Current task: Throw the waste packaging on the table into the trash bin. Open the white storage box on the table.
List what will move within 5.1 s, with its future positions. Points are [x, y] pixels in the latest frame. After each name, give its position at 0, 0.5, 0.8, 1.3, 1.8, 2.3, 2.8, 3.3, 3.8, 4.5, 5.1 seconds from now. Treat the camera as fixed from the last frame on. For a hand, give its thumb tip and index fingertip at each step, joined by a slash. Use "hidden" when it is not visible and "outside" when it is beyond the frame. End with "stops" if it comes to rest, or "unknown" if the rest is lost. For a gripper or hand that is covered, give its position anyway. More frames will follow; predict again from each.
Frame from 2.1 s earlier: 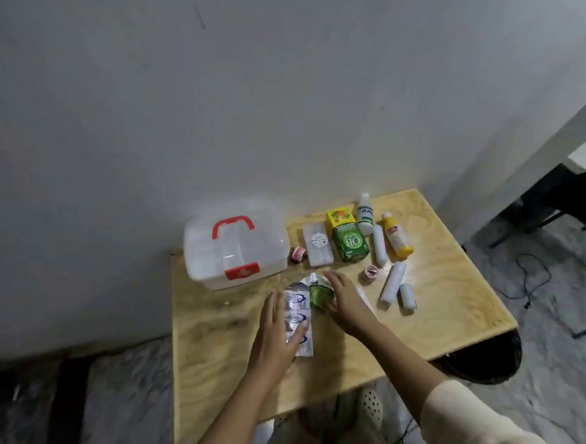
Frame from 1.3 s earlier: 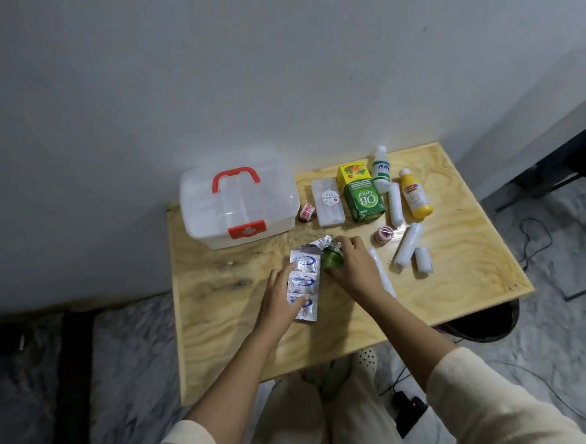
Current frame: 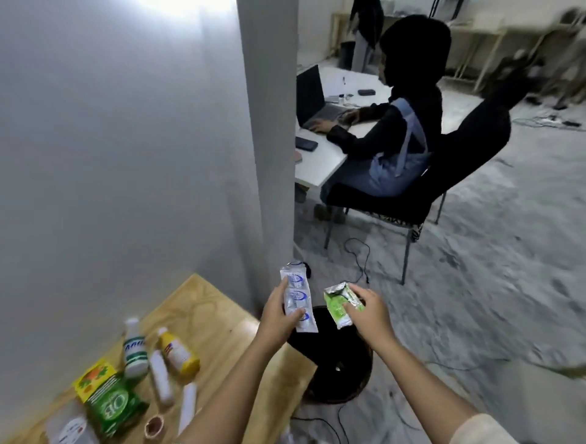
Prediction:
silver and blue foil medicine strip: [299, 298] [320, 337] [331, 357] [331, 357] hidden hidden hidden hidden hidden hidden hidden
green foil sachet: [342, 304] [359, 313] hidden hidden hidden hidden hidden hidden hidden hidden hidden
left hand: [307, 312]/[289, 278] [334, 314]/[326, 296] [331, 314]/[322, 303] [307, 304]/[300, 294] [108, 410]/[104, 375] outside outside outside outside outside outside
right hand: [347, 304]/[348, 285] [365, 314]/[363, 303] [359, 316]/[360, 309] [340, 304]/[341, 297] [166, 382]/[167, 361] outside outside outside outside outside outside

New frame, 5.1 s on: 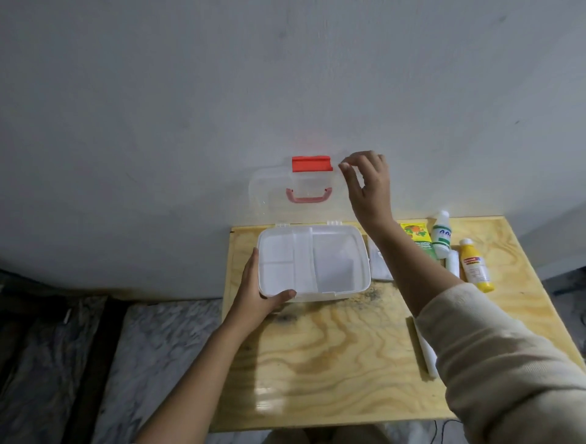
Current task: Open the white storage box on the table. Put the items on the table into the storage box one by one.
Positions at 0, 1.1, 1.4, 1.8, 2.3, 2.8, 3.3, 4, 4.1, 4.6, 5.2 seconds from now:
green and yellow medicine carton: [418, 238] [416, 247] [424, 247] [374, 258] [336, 255] [324, 257] [321, 255] [326, 267] stops
small clear plastic case with round sticker: [378, 264] [378, 264] [378, 264] [378, 264] [378, 264] [378, 264] [378, 264] [378, 264] [383, 255] [379, 251] [396, 243]
left hand: [294, 290]/[260, 243] [297, 292]/[256, 248] [302, 296]/[260, 244] [307, 297]/[262, 244] [306, 297]/[272, 244] [304, 297]/[266, 243] [303, 298]/[261, 245] [302, 296]/[261, 245] [300, 297]/[260, 248] [304, 296]/[257, 247] [306, 300]/[265, 244]
right hand: [343, 164]/[341, 170] [405, 266]/[436, 257] [416, 265]/[444, 252] [382, 285]/[395, 249] [346, 264]/[343, 229] [327, 274]/[325, 239] [319, 271]/[328, 243] [388, 249]/[394, 235] [380, 264]/[401, 254] [375, 267]/[394, 262] [392, 273]/[409, 255]

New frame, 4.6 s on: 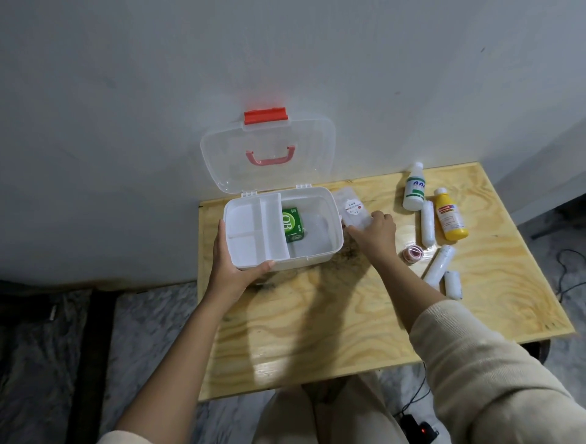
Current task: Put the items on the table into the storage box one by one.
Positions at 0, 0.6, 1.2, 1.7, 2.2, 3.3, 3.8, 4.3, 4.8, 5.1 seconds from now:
small clear plastic case with round sticker: [353, 210] [366, 198] [296, 216] [293, 218] [289, 217] stops
white bottle with green label: [415, 187] [415, 187] [415, 187] [415, 187] [415, 187] [415, 178] [403, 191] [305, 220] [296, 232] [298, 239]
left hand: [275, 262]/[223, 217] [276, 265]/[230, 213] [277, 263]/[241, 213] [278, 264]/[236, 212] [278, 264]/[237, 206] [279, 263]/[241, 205] [278, 264]/[234, 208] [278, 264]/[240, 210] stops
right hand: [349, 226]/[369, 220] [364, 228]/[380, 209] [316, 235]/[315, 204] [301, 233]/[303, 206] [291, 230]/[288, 216] [403, 185]/[419, 188] [385, 198]/[401, 189] [300, 241]/[299, 211] [292, 253]/[293, 232] [293, 248]/[297, 233]

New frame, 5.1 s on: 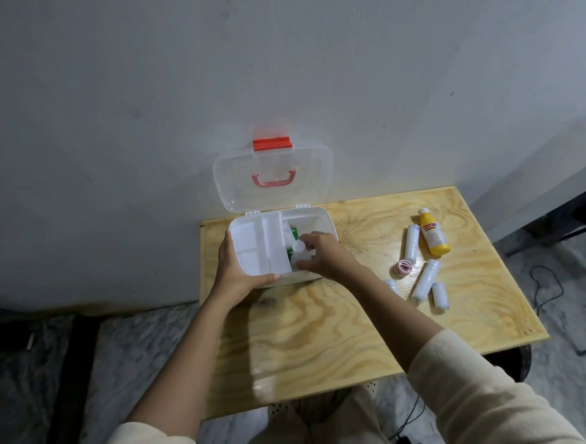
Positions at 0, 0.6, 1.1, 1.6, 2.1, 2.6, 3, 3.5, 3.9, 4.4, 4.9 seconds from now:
yellow bottle with white cap: [433, 233] [433, 233] [431, 226] [431, 211] [325, 229] [312, 247] [313, 252] stops
white gauze roll: [425, 280] [425, 280] [425, 280] [425, 280] [425, 280] [425, 280] [425, 280] [425, 280] [425, 280] [439, 268] [420, 230]
right hand: [295, 262]/[298, 249] [319, 253]/[319, 235] [431, 230]/[431, 235] [420, 218]/[432, 216] [316, 246]/[321, 223] [311, 260]/[308, 239] [312, 254]/[309, 243] [308, 245]/[312, 237] [320, 250]/[320, 233] [410, 263]/[427, 260] [401, 232]/[422, 224]

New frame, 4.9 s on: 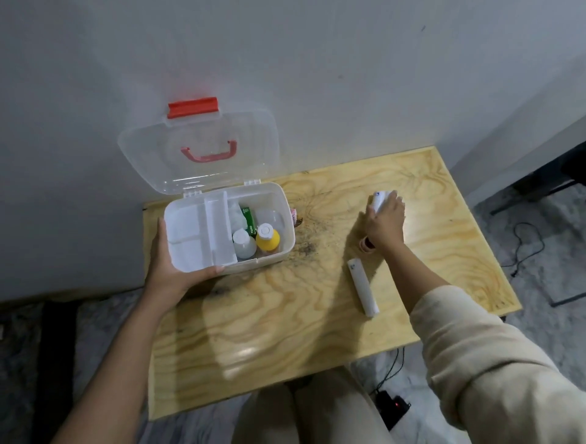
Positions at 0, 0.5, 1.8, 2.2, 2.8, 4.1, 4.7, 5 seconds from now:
white gauze roll: [377, 205] [368, 192] [263, 204] [263, 209] [259, 223] stops
white gauze roll: [388, 203] [379, 187] [264, 192] [277, 206] [282, 223] stops
long white gauze roll: [363, 287] [363, 287] [363, 287] [363, 287] [363, 287] [320, 248] [198, 212] [207, 209]
short white gauze roll: [408, 278] [408, 278] [408, 278] [408, 278] hidden [325, 264] hidden hidden
left hand: [226, 268]/[189, 211] [227, 268]/[186, 211] [224, 269]/[183, 214] [225, 269]/[182, 214] [223, 272]/[185, 214] [221, 273]/[178, 215] [202, 270]/[172, 211] [196, 271]/[162, 210]
right hand: [371, 205]/[394, 193] [360, 192]/[370, 188] [264, 216]/[257, 187] [266, 212]/[260, 197] [363, 267]/[409, 246] [314, 252]/[325, 228] [197, 217]/[213, 191] [210, 220]/[224, 195]

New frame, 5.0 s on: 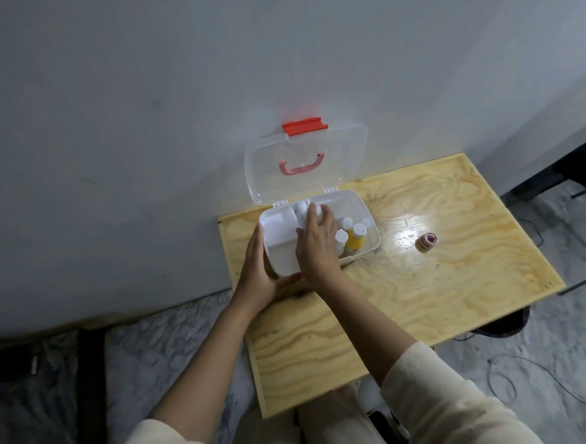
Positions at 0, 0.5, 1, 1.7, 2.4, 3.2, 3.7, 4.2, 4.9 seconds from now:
long white gauze roll: [302, 215] [303, 221] [317, 235] stops
short white gauze roll: hidden hidden [300, 247] [289, 256] [291, 261] stops
red and white tape roll: [427, 242] [427, 242] [427, 242] [427, 242] [399, 236] [368, 229] [368, 235] [339, 197] [287, 228]
red and white tape roll: hidden hidden hidden hidden hidden hidden hidden [331, 191] [274, 232]
left hand: [307, 269]/[264, 218] [306, 272]/[261, 219] [301, 272]/[259, 223] [309, 273]/[261, 224] [285, 251]/[256, 229] [281, 251]/[253, 235] [300, 253]/[255, 231] [328, 264]/[283, 218] [319, 270]/[272, 225]
right hand: [304, 225]/[313, 202] [315, 226]/[319, 205] [293, 252]/[292, 233] [293, 253]/[288, 242] [405, 220]/[399, 215] [363, 232]/[362, 203] [366, 230]/[359, 214] [327, 202]/[324, 178] [285, 241]/[274, 218]

